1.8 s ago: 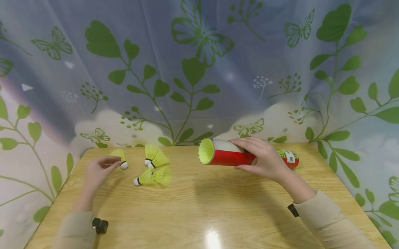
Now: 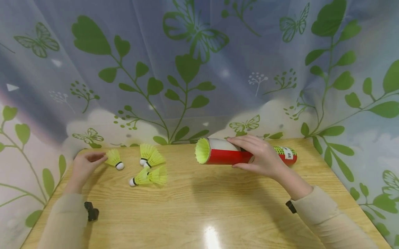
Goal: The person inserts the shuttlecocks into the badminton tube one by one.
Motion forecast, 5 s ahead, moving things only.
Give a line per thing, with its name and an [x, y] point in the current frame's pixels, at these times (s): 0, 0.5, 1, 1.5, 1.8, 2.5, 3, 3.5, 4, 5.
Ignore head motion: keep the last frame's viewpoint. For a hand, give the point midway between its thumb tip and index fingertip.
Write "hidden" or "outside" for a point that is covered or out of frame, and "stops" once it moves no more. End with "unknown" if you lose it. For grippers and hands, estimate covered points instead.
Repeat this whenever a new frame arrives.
yellow shuttlecock: [115, 160] [114, 161] [114, 160] [118, 156] [123, 155] [147, 147] [164, 145] [182, 144] [198, 149] [202, 149]
left hand: [112, 153] [112, 156] [111, 156] [114, 153] [119, 151] [140, 144] [155, 143] [172, 144] [190, 149] [200, 152]

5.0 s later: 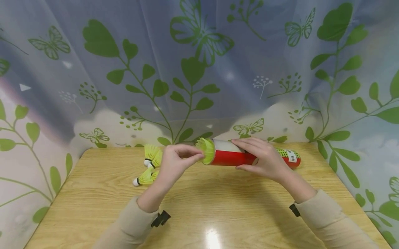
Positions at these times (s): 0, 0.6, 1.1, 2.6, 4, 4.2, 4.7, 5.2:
left hand: [203, 153] [209, 157] [211, 159] [158, 162] [153, 164] [154, 166] [154, 169] [152, 170]

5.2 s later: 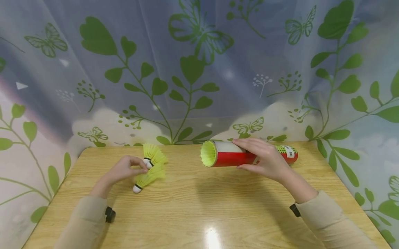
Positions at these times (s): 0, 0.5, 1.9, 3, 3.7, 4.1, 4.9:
yellow shuttlecock: [143, 181] [155, 181] [177, 145] [201, 147] [203, 148] stops
left hand: [151, 169] [157, 167] [169, 138] [194, 146] [199, 150] [203, 153] [206, 155]

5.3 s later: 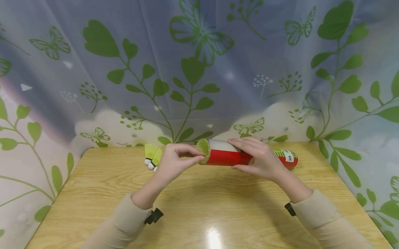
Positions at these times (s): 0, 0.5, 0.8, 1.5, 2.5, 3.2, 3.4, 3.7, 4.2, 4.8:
yellow shuttlecock: [162, 173] [162, 173] [162, 173] [162, 173] [162, 173] [170, 172] [170, 172] [168, 174] [168, 164] [169, 161]
left hand: [204, 155] [184, 154] [175, 157] [169, 162] [173, 165] [173, 165] [174, 166] [173, 168] [171, 164] [170, 153]

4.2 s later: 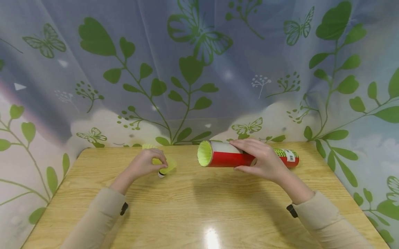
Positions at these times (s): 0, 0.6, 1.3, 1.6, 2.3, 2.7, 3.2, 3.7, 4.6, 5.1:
yellow shuttlecock: [167, 167] [167, 161] [176, 146] [178, 141] [198, 145] [200, 147] [202, 147] [203, 149] stops
left hand: [169, 165] [168, 154] [170, 138] [169, 134] [188, 138] [192, 145] [196, 149] [202, 151] [206, 155] [190, 148]

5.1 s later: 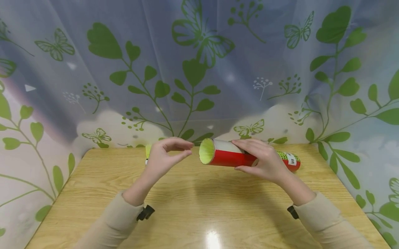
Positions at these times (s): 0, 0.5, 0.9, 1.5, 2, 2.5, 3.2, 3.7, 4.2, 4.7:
yellow shuttlecock: [157, 162] [157, 162] [157, 162] [157, 162] [157, 162] [157, 162] [155, 163] [156, 165] [157, 155] [166, 144]
left hand: [192, 148] [176, 147] [169, 151] [164, 150] [166, 150] [164, 153] [163, 156] [164, 157] [161, 149] [162, 144]

